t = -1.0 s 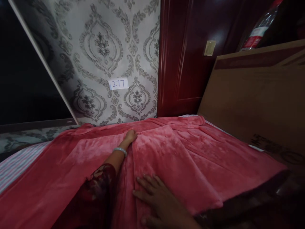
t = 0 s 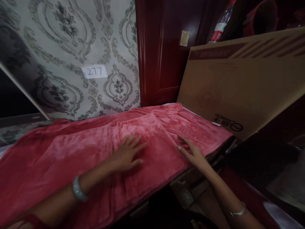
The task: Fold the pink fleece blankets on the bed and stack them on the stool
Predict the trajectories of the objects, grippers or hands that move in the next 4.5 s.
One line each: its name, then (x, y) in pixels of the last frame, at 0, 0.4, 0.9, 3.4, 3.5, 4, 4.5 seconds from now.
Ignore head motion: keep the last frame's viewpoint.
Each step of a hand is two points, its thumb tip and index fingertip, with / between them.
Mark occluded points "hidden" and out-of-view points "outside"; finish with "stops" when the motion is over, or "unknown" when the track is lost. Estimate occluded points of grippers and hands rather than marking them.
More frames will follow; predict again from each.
pink fleece blanket: (111, 162) (112, 163) (114, 158) (112, 167) (109, 168) (102, 179) (93, 175)
left hand: (142, 160)/(144, 143) (144, 172)/(147, 152) (167, 176)/(160, 144) outside outside outside outside
right hand: (175, 147)/(173, 136) (175, 154)/(174, 142) (172, 143)/(168, 132) (68, 139)/(69, 139) (67, 135)/(68, 136) (64, 144)/(66, 139) (67, 129)/(75, 128)

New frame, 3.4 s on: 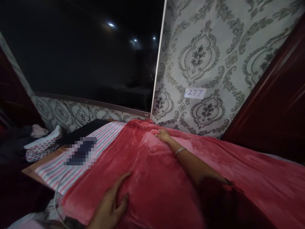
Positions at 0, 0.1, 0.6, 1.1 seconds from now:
pink fleece blanket: (174, 181) (171, 180) (161, 183) (159, 175)
left hand: (125, 192)/(129, 174) (122, 191)/(125, 176) (123, 181)/(122, 170) (126, 180)/(122, 157)
right hand: (155, 134)/(155, 134) (156, 131)/(155, 131) (152, 136)/(152, 132) (164, 128)/(168, 129)

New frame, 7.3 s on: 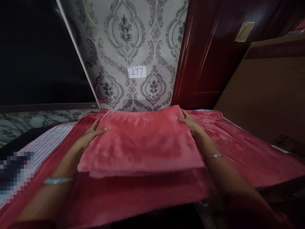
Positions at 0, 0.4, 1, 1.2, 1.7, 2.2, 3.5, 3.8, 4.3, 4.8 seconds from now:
pink fleece blanket: (142, 140) (147, 137) (149, 139) (151, 141) (151, 141) (152, 142) (153, 141) (152, 141) (152, 142) (147, 139)
left hand: (110, 128)/(105, 121) (116, 139)/(117, 136) (112, 150)/(112, 143) (102, 159)/(102, 155) (107, 170)/(106, 166) (106, 173)/(105, 167) (111, 171)/(109, 171) (111, 171)/(110, 172) (112, 169)/(110, 172) (109, 162)/(103, 165)
right hand: (173, 118)/(175, 110) (180, 134)/(178, 130) unknown

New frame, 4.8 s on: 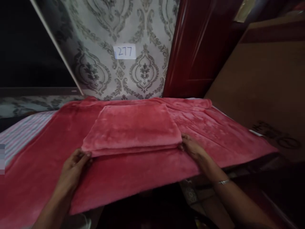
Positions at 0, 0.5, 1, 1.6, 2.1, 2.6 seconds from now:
pink fleece blanket: (134, 127) (134, 128) (134, 127) (141, 130) (138, 129) (133, 129)
left hand: (92, 152)/(86, 156) (97, 150)/(89, 143) (101, 149)/(95, 145) (90, 150)/(88, 155) (86, 148)/(88, 146) (94, 146)/(92, 150)
right hand: (175, 139)/(179, 141) (181, 137)/(180, 133) (180, 140)/(176, 141) (178, 145)/(180, 146) (182, 141)/(182, 142) (180, 136)/(182, 143)

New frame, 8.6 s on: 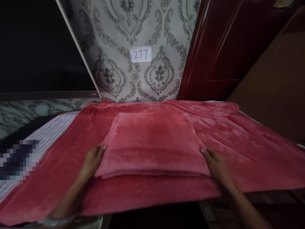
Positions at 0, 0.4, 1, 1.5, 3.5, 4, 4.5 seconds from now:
pink fleece blanket: (152, 143) (153, 143) (152, 141) (153, 136) (160, 151) (153, 153) (151, 154)
right hand: (198, 147)/(197, 150) (204, 160)/(203, 154) (201, 170)/(196, 153) (214, 150)/(205, 140) unknown

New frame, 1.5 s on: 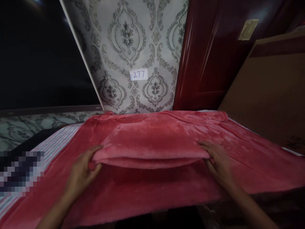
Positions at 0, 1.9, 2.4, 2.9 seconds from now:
pink fleece blanket: (151, 143) (159, 160) (153, 162) (150, 162)
left hand: (98, 161)/(101, 147) (122, 125)/(120, 129) unknown

